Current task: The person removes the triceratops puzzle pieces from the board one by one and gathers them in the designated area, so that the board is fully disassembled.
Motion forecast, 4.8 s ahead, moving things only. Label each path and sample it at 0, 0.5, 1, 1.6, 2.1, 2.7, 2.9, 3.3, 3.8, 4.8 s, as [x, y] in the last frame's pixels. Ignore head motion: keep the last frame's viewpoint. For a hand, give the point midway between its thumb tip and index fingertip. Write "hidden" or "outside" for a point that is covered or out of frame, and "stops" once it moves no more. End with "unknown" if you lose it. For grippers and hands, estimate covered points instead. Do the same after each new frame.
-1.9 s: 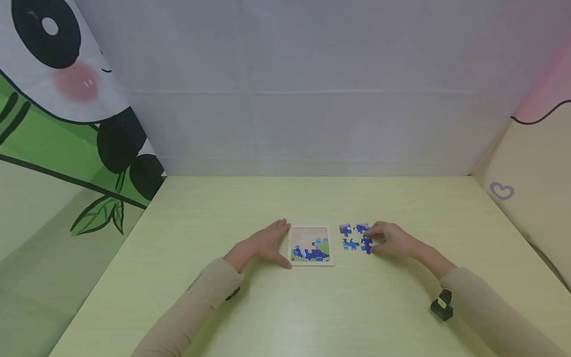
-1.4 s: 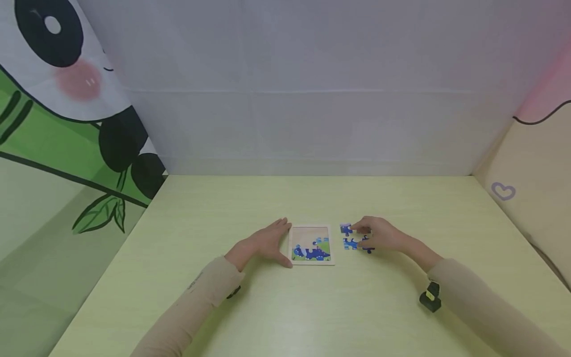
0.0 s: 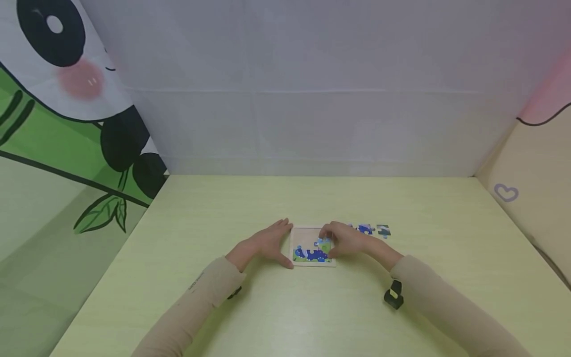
green and light blue puzzle piece: [325, 245] [325, 244] [325, 243] [345, 239] [375, 241] [389, 246] stops
right hand: [315, 246] [315, 245] [317, 243] [338, 237] [367, 240] [381, 245] [381, 245] [382, 245] [368, 240] [298, 246]

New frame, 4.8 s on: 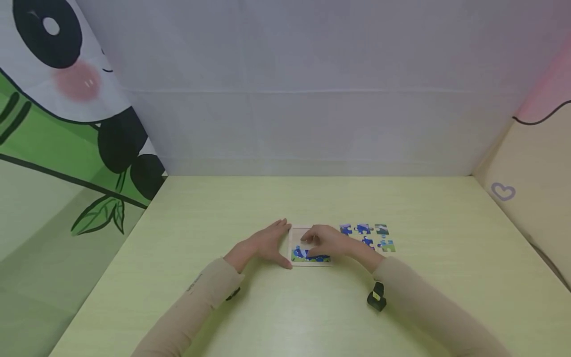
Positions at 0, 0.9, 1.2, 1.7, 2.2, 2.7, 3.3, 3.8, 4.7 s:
blue and green corner puzzle piece with dinosaur face: [298, 254] [298, 254] [298, 254] [299, 254] [299, 254] [298, 253] [304, 250] [329, 249] [353, 259]
right hand: [297, 247] [293, 253] [293, 253] [293, 253] [291, 251] [288, 251] [295, 244] [322, 245] [343, 254]

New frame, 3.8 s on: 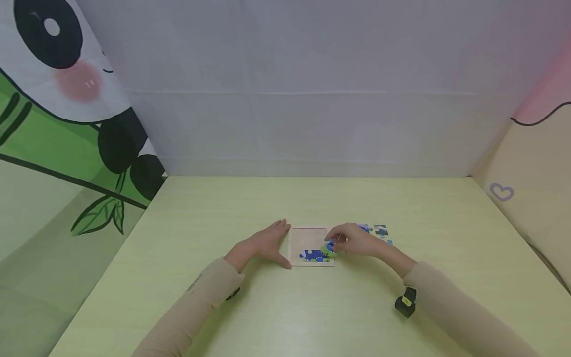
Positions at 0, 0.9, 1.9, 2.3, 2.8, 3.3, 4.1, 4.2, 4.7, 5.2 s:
blue and green corner puzzle piece with dinosaur face: [328, 249] [352, 259] stops
dark blue edge puzzle piece: [310, 256] [310, 256] [310, 256] [310, 256] [309, 255] [309, 254] [308, 254] [310, 253] [331, 244] [364, 250]
right hand: [321, 245] [342, 254] [330, 249] [309, 249] [301, 255] [301, 254] [300, 251] [302, 249] [324, 241] [356, 247]

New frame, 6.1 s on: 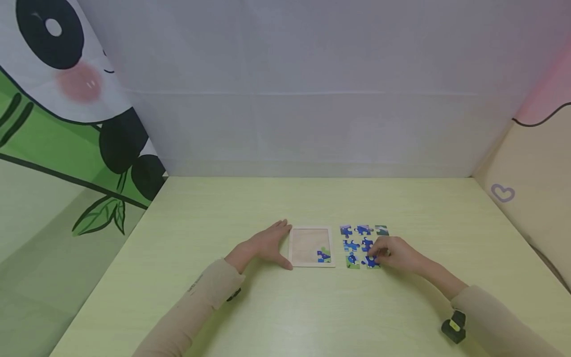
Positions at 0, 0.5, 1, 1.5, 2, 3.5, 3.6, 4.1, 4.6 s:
blue and green corner puzzle piece: [324, 256] [324, 256] [324, 256] [324, 256] [324, 256] [381, 254] [385, 255] [392, 263] [391, 264]
right hand: [363, 257] [361, 255] [332, 251] [316, 254] [316, 254] [372, 247] [376, 249] [383, 256] [382, 258]

